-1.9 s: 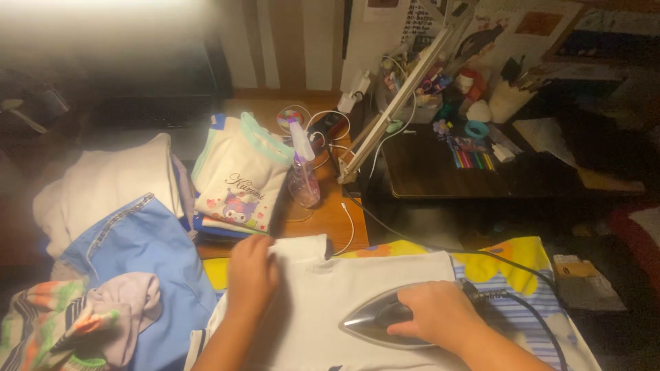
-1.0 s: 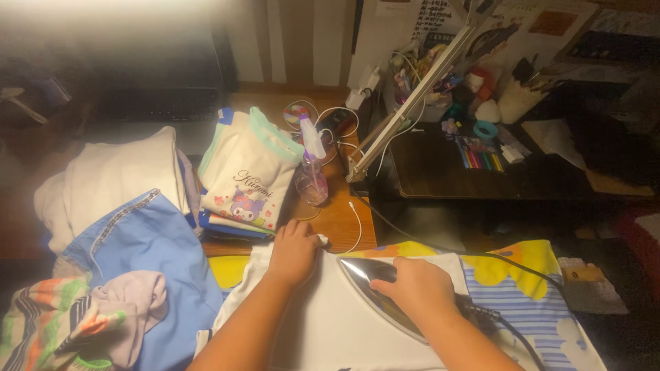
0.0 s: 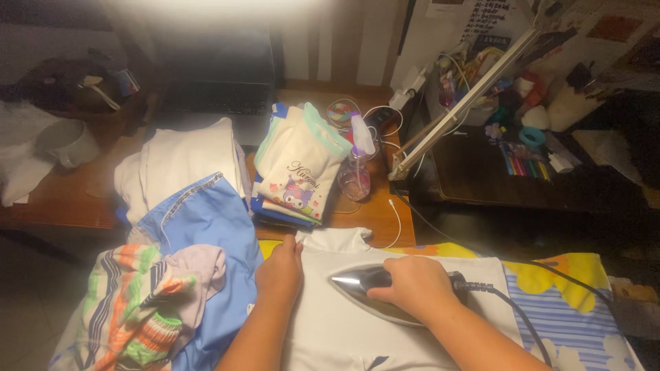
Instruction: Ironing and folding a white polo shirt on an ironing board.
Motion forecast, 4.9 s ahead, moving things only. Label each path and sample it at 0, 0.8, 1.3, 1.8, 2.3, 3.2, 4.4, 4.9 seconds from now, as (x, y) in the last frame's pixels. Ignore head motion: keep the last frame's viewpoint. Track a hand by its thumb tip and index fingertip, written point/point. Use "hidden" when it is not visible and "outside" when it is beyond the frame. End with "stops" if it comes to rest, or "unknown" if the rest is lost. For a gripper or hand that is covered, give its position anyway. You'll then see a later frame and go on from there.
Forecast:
black and silver iron: (390, 291) (342, 283) (339, 312) (414, 295) (566, 328) (638, 367) stops
white polo shirt with navy trim: (371, 325) (369, 338) (370, 345) (370, 345) (396, 322) (407, 352) outside (392, 368)
left hand: (300, 247)/(293, 243) (270, 307)/(256, 295) (262, 311)/(252, 300) (308, 307)/(317, 294) (308, 258)/(296, 241) (305, 261)/(303, 257) (298, 293)/(271, 307) outside/(402, 336)
right hand: (372, 293)/(395, 278) (324, 279)/(348, 268) (324, 314)/(349, 297) (391, 285)/(416, 270) (543, 297)/(581, 307) (525, 317)/(521, 308) (472, 312)/(491, 333) outside/(434, 338)

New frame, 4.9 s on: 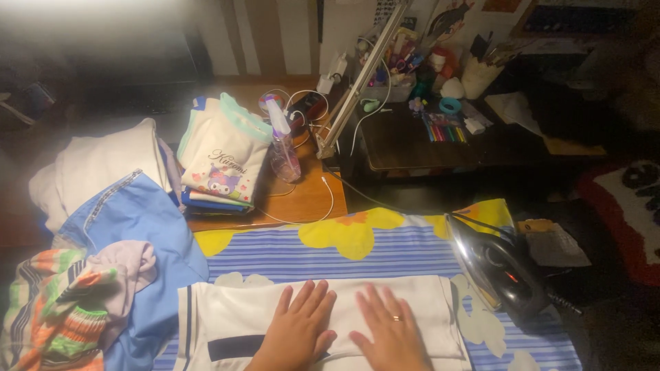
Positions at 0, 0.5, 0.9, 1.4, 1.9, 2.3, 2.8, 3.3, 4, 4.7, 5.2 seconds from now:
black and silver iron: (499, 270) (492, 268) (340, 322) (250, 318) (369, 331) (456, 302) (482, 296) stops
white polo shirt with navy trim: (330, 328) (328, 333) (327, 350) (310, 355) (311, 343) (311, 343) (311, 343) (308, 322) (316, 330) (313, 331) (313, 335)
left hand: (331, 334)/(330, 295) outside (206, 310)/(197, 325) (183, 346)/(183, 337) outside outside outside/(249, 360) (233, 344)/(240, 341) (227, 370)/(234, 364) (225, 317)/(218, 322) (226, 305)/(218, 312)
right hand: (353, 336)/(360, 291) (485, 252)/(508, 254) (340, 317)/(365, 295) (245, 321)/(274, 299) (367, 338)/(391, 316) (444, 281)/(471, 287) (386, 323)/(397, 290) (310, 319)/(293, 311) (304, 360)/(301, 345) (310, 310)/(314, 292) (313, 315)/(309, 298)

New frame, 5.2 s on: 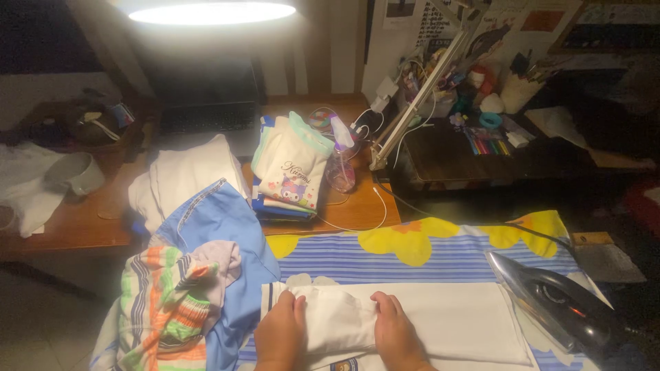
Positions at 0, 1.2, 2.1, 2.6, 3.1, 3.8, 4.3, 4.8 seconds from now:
black and silver iron: (551, 304) (551, 304) (369, 335) (363, 319) (566, 263) (588, 287) stops
left hand: (302, 299)/(294, 305) (328, 325)/(315, 289) unknown
right hand: (381, 313)/(377, 296) (430, 305)/(434, 275) (360, 343)/(378, 315) (350, 325)/(370, 301) (563, 270)/(571, 273) (572, 331)/(603, 331) (509, 330)/(520, 323) (520, 343)/(518, 334)

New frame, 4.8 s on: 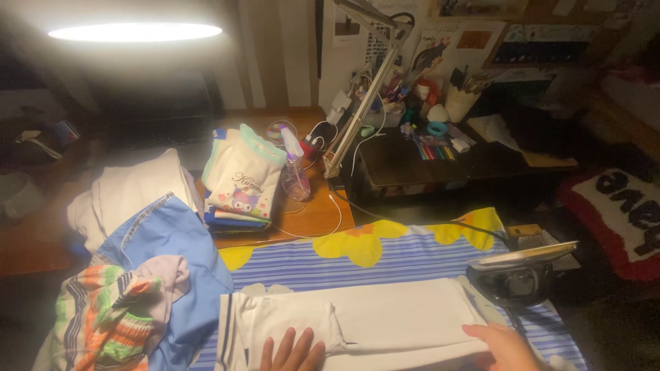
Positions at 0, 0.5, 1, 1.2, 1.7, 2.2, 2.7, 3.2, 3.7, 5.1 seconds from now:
black and silver iron: (518, 272) (518, 272) (518, 272) (519, 271) (341, 321) (322, 341) (443, 318) (428, 289) (357, 298) (516, 267)
white polo shirt with navy trim: (356, 328) (338, 315) (313, 323) (310, 330) (308, 344) (304, 326) (322, 326) (323, 307) (317, 315) (318, 304)
left hand: (320, 363)/(320, 341) (261, 298)/(303, 303) (271, 342)/(267, 316) (263, 354)/(261, 331) outside (257, 334)/(245, 311) (297, 315)/(308, 296) (304, 370)/(305, 363) (263, 341)/(242, 351) unknown
right hand: (472, 331)/(471, 323) (328, 365)/(327, 337) (511, 316)/(558, 312) (511, 293)/(521, 291) (353, 319)/(375, 303) (335, 354)/(360, 332) (455, 316)/(470, 316) (428, 273)/(443, 284) (346, 290)/(374, 281) (524, 274)/(526, 275)

